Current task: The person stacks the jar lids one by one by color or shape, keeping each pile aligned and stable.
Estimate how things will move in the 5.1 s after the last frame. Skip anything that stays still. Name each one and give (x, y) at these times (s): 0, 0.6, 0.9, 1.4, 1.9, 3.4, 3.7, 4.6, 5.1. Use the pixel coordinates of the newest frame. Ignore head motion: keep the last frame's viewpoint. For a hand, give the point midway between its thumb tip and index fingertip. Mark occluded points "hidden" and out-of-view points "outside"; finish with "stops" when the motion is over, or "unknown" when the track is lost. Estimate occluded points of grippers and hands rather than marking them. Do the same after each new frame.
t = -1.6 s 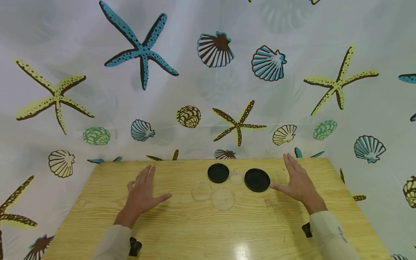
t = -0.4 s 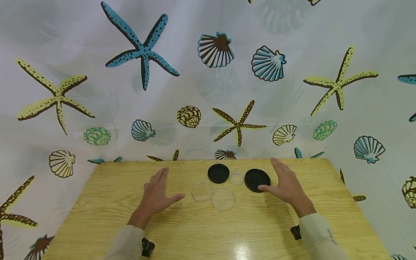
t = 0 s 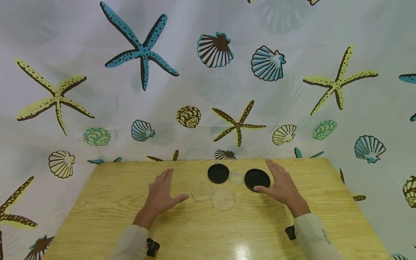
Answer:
left hand: (173, 176) (179, 178) (183, 179) (187, 181) (192, 184) (201, 193) (203, 194) (204, 196) (203, 199)
right hand: (244, 169) (237, 171) (234, 172) (230, 175) (227, 178) (221, 188) (220, 190) (218, 192) (217, 192)

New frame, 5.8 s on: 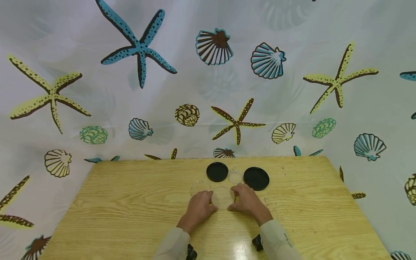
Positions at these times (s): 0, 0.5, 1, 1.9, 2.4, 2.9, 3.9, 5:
large clear lid: (222, 198) (223, 198) (223, 198) (222, 199) (218, 200) (214, 203) (207, 211) (204, 216)
left hand: (204, 197) (204, 198) (205, 197) (204, 193) (201, 195) (196, 198) (190, 205) (187, 210)
right hand: (216, 191) (217, 191) (218, 194) (216, 191) (214, 193) (210, 195) (203, 202) (200, 207)

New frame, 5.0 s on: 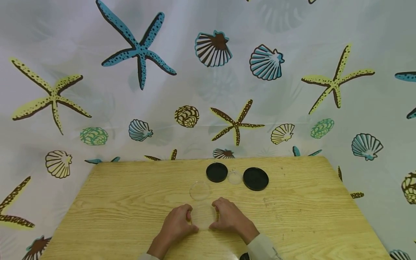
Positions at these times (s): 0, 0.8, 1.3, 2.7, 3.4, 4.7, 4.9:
left hand: (187, 210) (186, 213) (186, 213) (181, 202) (180, 192) (184, 185) (184, 185)
right hand: (200, 207) (199, 210) (200, 211) (203, 196) (203, 189) (198, 183) (197, 183)

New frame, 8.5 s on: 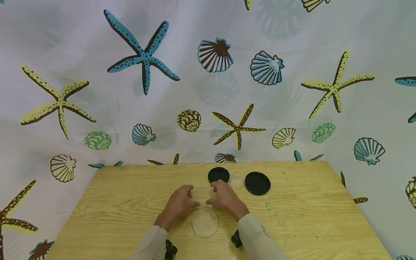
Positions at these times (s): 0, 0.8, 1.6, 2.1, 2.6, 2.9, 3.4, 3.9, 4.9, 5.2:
medium clear lid: (202, 194) (203, 196) (204, 200) (205, 203) (204, 207) (204, 210) (205, 214) (205, 219) stops
left hand: (188, 189) (188, 191) (188, 194) (189, 197) (189, 202) (189, 204) (189, 208) (188, 213) (188, 215) (188, 218)
right hand: (197, 187) (199, 189) (199, 192) (200, 195) (200, 199) (200, 201) (201, 206) (200, 210) (201, 214) (201, 214)

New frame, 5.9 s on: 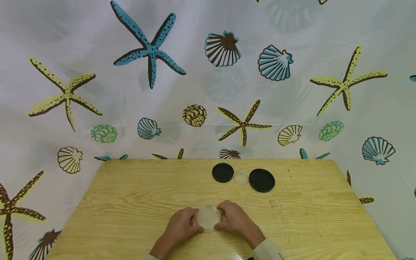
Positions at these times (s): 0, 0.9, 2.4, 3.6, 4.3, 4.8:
left hand: (190, 216) (191, 200) (199, 185) (208, 177) (216, 174) (220, 177)
right hand: (204, 209) (208, 204) (221, 182) (230, 169) stops

